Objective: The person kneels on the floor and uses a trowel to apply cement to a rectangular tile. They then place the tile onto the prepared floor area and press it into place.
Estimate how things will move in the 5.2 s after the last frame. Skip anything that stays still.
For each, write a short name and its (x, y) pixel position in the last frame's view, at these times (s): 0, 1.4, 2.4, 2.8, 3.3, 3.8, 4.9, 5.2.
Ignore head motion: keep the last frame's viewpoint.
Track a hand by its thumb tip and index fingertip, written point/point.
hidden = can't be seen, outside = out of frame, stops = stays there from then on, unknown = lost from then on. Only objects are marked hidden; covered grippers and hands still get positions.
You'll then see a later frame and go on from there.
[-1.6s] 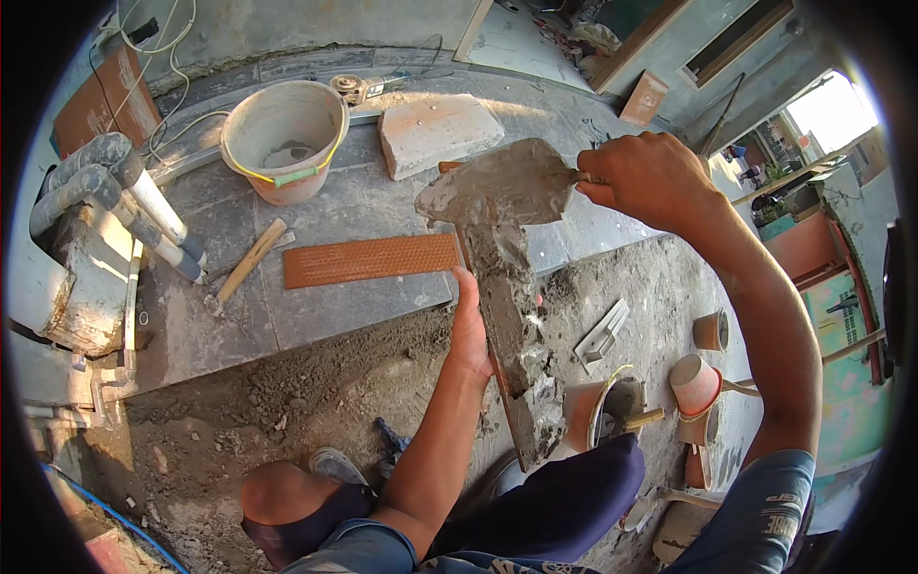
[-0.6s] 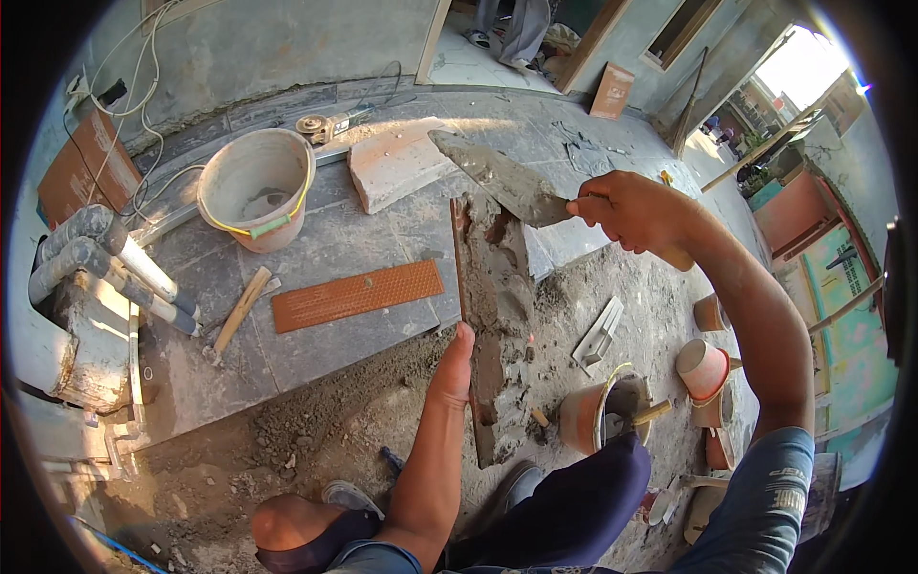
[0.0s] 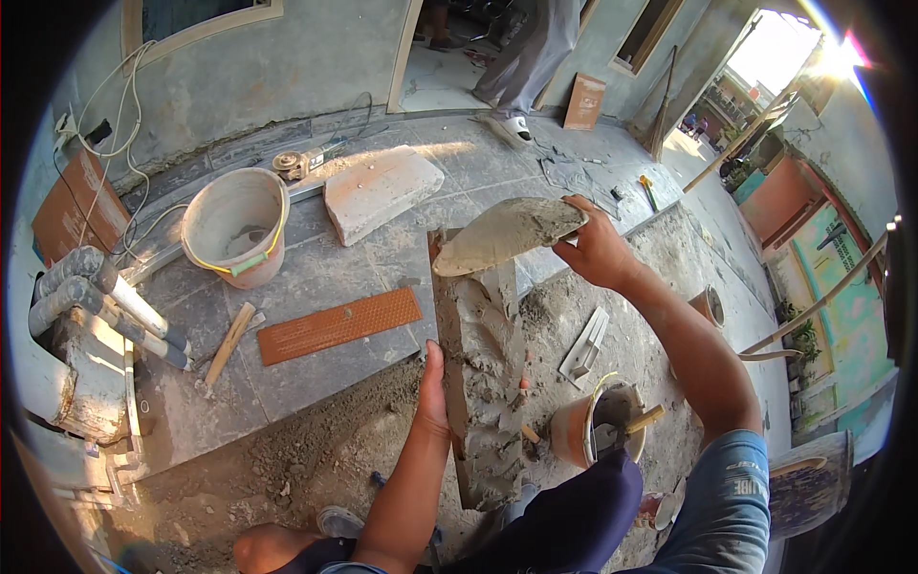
long rectangular tile coated with cement: (480, 366) (476, 395) (439, 417) (430, 394) (447, 390) (470, 405) (435, 385) (441, 398)
pointed steel trowel with wooden handle: (524, 230) (593, 351) (504, 393) (514, 443) (542, 338) (505, 302) (631, 419) (610, 427)
left hand: (415, 339)/(497, 333) (448, 356)/(489, 367) (404, 369)/(428, 364) (397, 357)/(441, 347) (401, 351)/(448, 340) (431, 373)/(483, 377) (408, 345)/(446, 338) (419, 351)/(455, 342)
right hand: (551, 239)/(551, 219) (616, 390)/(617, 401) (540, 423)/(546, 418) (552, 463)/(558, 454) (566, 395)/(571, 378) (533, 315)/(538, 298) (651, 447)/(659, 444) (629, 451)/(628, 446)

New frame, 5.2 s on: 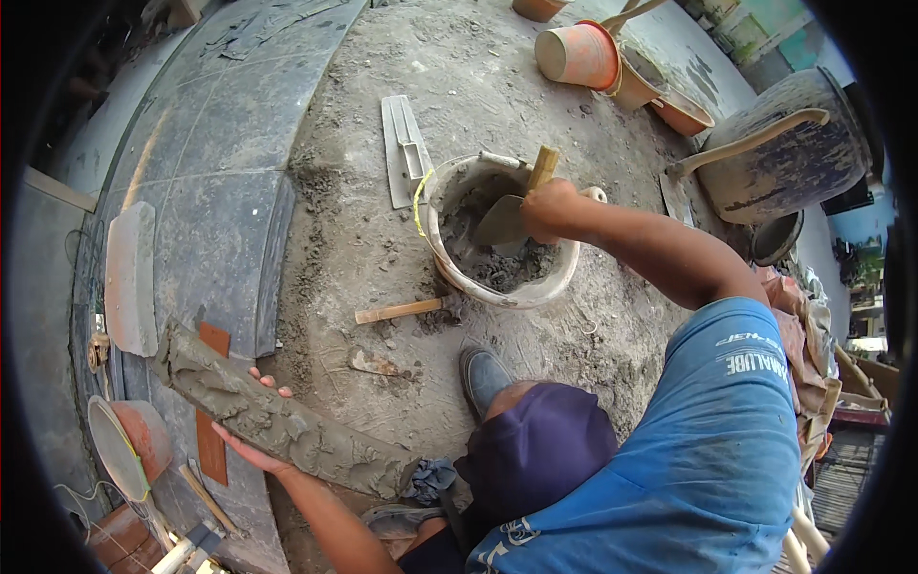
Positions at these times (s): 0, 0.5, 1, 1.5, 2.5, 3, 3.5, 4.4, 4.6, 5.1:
long rectangular tile coated with cement: (275, 423) (288, 412) (303, 374) (336, 394) (291, 405) (219, 397) (137, 409) hidden hidden hidden
pointed steel trowel with wooden handle: (505, 222) (512, 259) (499, 205) (342, 194) (391, 136) (523, 244) (535, 245) (555, 247) stops
left hand: (215, 422)/(229, 370) (226, 405)/(243, 355) (243, 375)/(279, 326) (267, 402)/(354, 367) (229, 411)/(288, 358) (146, 401)/(162, 336) (97, 473)/(73, 422) unknown
right hand: (554, 234)/(549, 225) (561, 265)/(558, 262) (570, 230)/(565, 220) (404, 170)/(377, 141) (459, 156)/(462, 138) (566, 245)/(571, 233) (276, 494)/(167, 337) unknown

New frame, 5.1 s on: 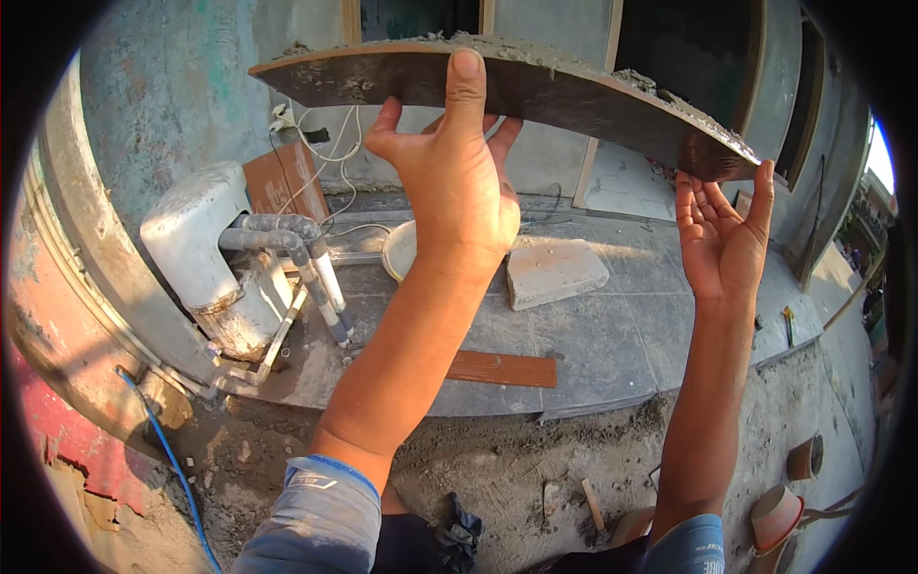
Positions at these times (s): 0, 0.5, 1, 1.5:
long rectangular tile coated with cement: (516, 89) (484, 357) (461, 445) (467, 439)
left hand: (476, 60)/(404, 99) (391, 362)/(406, 335) (406, 447)/(405, 433) (408, 441)/(405, 439)
right hand: (766, 171)/(703, 169) (614, 370)/(597, 364) (546, 446)/(535, 444) (552, 433)/(542, 432)

